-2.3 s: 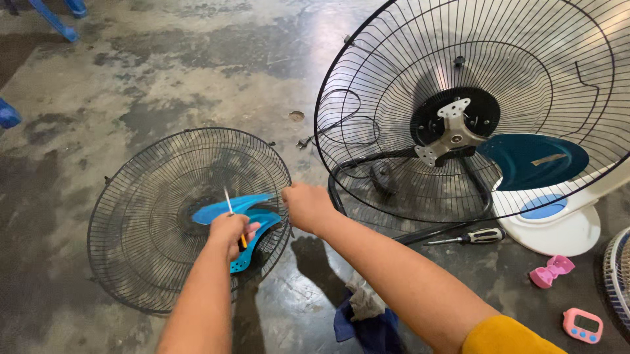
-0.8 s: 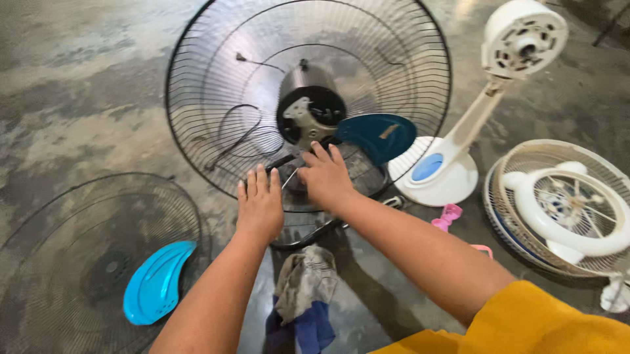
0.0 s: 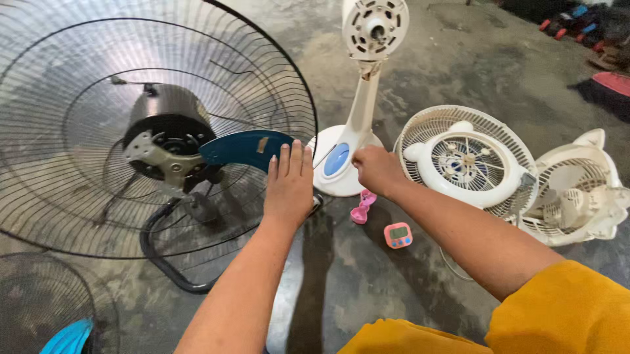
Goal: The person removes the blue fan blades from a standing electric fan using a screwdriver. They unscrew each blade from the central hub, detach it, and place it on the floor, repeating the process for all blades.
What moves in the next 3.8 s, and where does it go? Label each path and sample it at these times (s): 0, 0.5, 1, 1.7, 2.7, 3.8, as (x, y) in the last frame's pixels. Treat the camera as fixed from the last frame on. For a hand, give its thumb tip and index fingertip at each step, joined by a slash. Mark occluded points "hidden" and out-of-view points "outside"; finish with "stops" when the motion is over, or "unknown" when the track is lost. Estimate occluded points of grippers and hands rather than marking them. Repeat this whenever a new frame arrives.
yellow and black screwdriver: (317, 164) (350, 166) (347, 172) (342, 164) (163, 181) (149, 157)
blue fan blade with sticker: (251, 149) (251, 149) (251, 149) (251, 149) (235, 154) (230, 122)
left hand: (306, 177)/(305, 147) (338, 181)/(339, 167) (338, 188)/(338, 183) (334, 182)/(333, 173) (168, 199)/(157, 196) (161, 168)/(143, 156)
right hand: (356, 164)/(355, 163) (382, 185)/(382, 182) (376, 192)/(374, 189) (373, 170)/(372, 165) (250, 156)/(251, 125) (261, 102)/(261, 99)

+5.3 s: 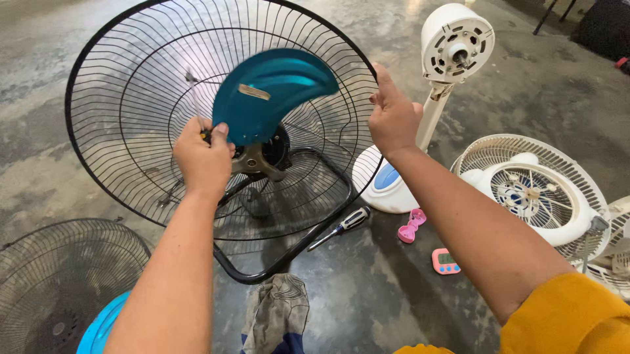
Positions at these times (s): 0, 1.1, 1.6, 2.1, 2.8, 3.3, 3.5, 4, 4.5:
yellow and black screwdriver: (206, 135) (180, 177) (146, 151) (150, 178) (235, 155) (260, 153) stops
blue fan blade with sticker: (266, 91) (184, 105) (194, 103) (182, 120) (173, 116) (175, 119) (179, 118) stops
left hand: (223, 125)/(218, 130) (198, 165)/(200, 171) (167, 151)/(160, 153) (167, 168)/(151, 176) (225, 134)/(233, 138) (163, 150)/(147, 136) (162, 154)/(153, 150) stops
right hand: (379, 104)/(375, 67) (290, 153)/(293, 140) (291, 144)/(292, 145) (288, 137)/(289, 141) (241, 177)/(234, 162) (270, 164)/(279, 161) (274, 164)/(290, 165) stops

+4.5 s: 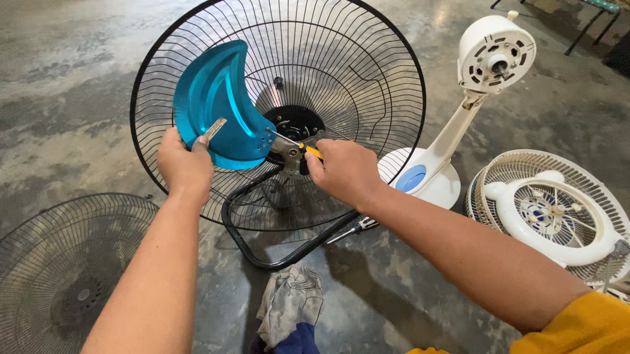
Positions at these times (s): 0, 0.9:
right hand: (309, 156)/(324, 161) (304, 148)/(313, 154)

